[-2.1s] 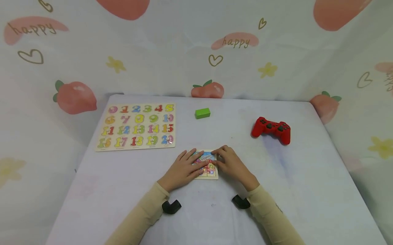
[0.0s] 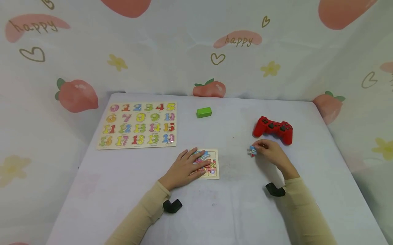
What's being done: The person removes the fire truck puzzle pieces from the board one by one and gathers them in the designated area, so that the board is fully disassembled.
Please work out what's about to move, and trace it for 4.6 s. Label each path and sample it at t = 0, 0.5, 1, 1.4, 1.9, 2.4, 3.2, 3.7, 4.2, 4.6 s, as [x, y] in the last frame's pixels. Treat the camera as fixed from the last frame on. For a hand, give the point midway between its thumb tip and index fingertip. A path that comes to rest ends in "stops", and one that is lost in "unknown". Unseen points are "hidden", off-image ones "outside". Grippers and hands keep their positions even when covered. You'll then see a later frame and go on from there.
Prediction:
blue puzzle piece with white ladder and red tab: [252, 151] [261, 153] stops
red puzzle piece with yellow hose coil: [212, 164] [212, 164] [212, 164] [212, 164] [212, 164] [212, 164] [211, 164] [210, 164] [219, 162] [245, 160]
right hand: [254, 147] [261, 150] [260, 150] [258, 147] [216, 160] [213, 164] [213, 164] [214, 163] [223, 159] [249, 158]

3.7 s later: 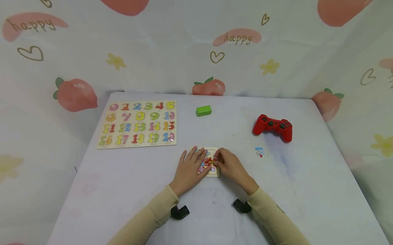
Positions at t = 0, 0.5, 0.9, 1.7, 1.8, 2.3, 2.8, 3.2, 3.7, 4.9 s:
red puzzle piece with yellow hose coil: [210, 162] [219, 160] [245, 158] [262, 162] stops
red and yellow corner puzzle piece with wheel: [213, 170] [213, 170] [213, 170] [213, 170] [213, 170] [213, 170] [213, 170] [213, 170] [213, 170] [247, 167]
right hand: [214, 161] [223, 157] [248, 156] [265, 159] [265, 159] [264, 159] [240, 157] [212, 168] [212, 170] [250, 165]

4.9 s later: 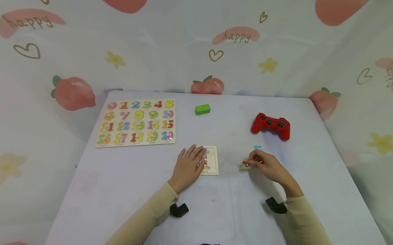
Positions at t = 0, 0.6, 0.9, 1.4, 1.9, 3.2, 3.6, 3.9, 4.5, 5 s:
red and yellow corner puzzle piece with wheel: [246, 165] [265, 172] stops
blue puzzle piece with green tab: hidden hidden hidden hidden [203, 151] [203, 151] [203, 151] [203, 151] [205, 149] [234, 145]
right hand: [248, 163] [267, 171] [266, 171] [265, 172] [256, 167] [205, 155] [204, 155] [204, 154] [210, 149] [237, 144]

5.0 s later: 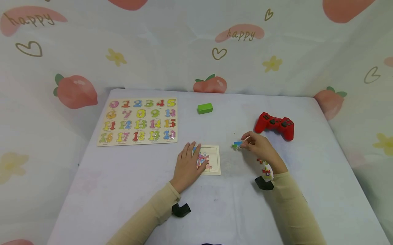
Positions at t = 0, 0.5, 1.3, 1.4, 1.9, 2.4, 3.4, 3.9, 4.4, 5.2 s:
red puzzle piece with blue truck window: [204, 159] [204, 159] [204, 159] [204, 159] [204, 159] [204, 159] [203, 161] [211, 157] [246, 160] [246, 160]
right hand: [240, 144] [246, 148] [244, 150] [245, 146] [220, 151] [205, 161] [206, 160] [214, 154] [248, 156] [247, 159]

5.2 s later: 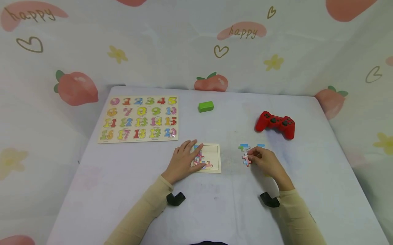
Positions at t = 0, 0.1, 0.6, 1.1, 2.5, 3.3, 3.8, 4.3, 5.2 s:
red edge puzzle piece with wheel and tabs: [207, 166] [207, 166] [207, 166] [207, 166] [224, 162] [247, 171] stops
right hand: [248, 157] [248, 157] [234, 161] [206, 166] [227, 161] [250, 170] [251, 172] [249, 169] [197, 154]

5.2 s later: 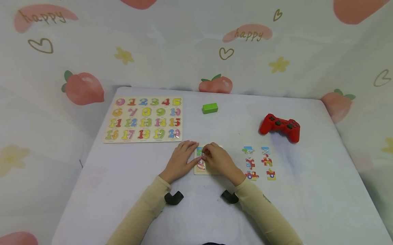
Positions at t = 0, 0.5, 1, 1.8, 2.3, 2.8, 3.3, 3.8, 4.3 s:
blue and green corner puzzle piece: [200, 151] [199, 151] [200, 150] [221, 145] [234, 150] stops
right hand: [201, 156] [200, 156] [201, 150] [224, 142] [237, 148] [236, 151] [235, 149] [207, 158] [201, 160]

